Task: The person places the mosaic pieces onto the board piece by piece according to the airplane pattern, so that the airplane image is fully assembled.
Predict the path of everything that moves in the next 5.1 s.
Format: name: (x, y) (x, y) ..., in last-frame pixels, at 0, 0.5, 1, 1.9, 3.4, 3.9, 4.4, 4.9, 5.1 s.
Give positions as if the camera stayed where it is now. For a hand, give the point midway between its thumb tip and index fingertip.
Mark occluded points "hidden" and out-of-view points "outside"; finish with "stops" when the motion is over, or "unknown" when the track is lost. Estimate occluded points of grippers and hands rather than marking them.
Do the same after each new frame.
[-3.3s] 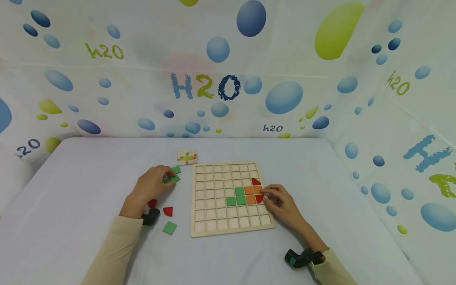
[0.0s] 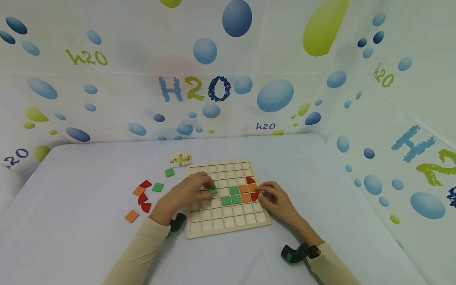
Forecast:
green square tile: (212, 191) (220, 193) (224, 192) stops
left hand: (208, 192) (215, 194) (218, 194) (216, 191) (186, 197) (170, 199) (153, 194) (138, 192) (135, 193)

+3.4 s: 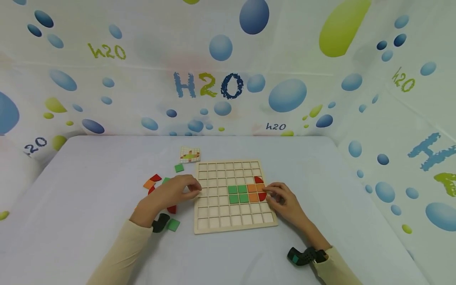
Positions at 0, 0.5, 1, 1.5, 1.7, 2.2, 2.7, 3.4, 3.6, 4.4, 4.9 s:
orange square tile: (149, 184) (149, 184) (149, 184) (149, 184) (149, 184) (150, 186) (149, 185) (157, 186) (163, 187) (191, 190) (211, 195)
left hand: (194, 193) (178, 194) (162, 188) (148, 185) (144, 187) (144, 187) (146, 188) (153, 187) (159, 188) (185, 192) (206, 198)

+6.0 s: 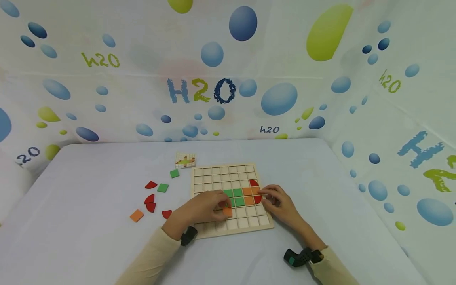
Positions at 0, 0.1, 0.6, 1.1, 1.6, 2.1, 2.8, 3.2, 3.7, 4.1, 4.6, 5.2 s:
left hand: (222, 213) (222, 213) (223, 213) (225, 214) (222, 214) (215, 210) (193, 205) (181, 205) (161, 205) (153, 206) (141, 204) (136, 209)

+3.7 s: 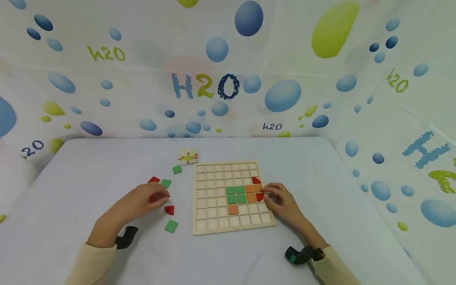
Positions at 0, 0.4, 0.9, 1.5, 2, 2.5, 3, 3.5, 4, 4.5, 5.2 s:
orange square tile: (139, 210) (139, 210) (139, 210) (139, 210) (139, 209) (138, 208) (138, 206) (147, 200) (163, 198) (177, 195) (198, 189)
left hand: (163, 201) (156, 201) (144, 199) (139, 203) (138, 209) (137, 209) (137, 207) (147, 203) (162, 200) (175, 197) (195, 191)

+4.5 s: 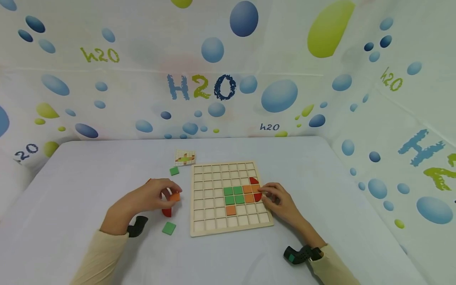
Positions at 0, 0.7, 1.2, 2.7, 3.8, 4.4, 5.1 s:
orange square tile: (175, 197) (195, 191) (203, 191) (220, 183) (227, 182) stops
left hand: (173, 199) (193, 193) (199, 193) (217, 184) (223, 184) (221, 184) (210, 183)

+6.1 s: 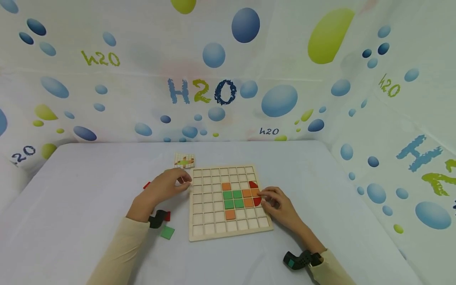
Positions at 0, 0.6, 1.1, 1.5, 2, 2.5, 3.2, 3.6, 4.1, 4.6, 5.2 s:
green square tile: (173, 174) (173, 174) (174, 175) (175, 180) (176, 180) (177, 181) (191, 184) (198, 188) (207, 196) (214, 198) (219, 197)
left hand: (184, 184) (173, 177) (172, 179) (171, 182) (172, 182) (173, 183) (185, 186) (193, 190) (201, 197) (208, 199) (213, 200)

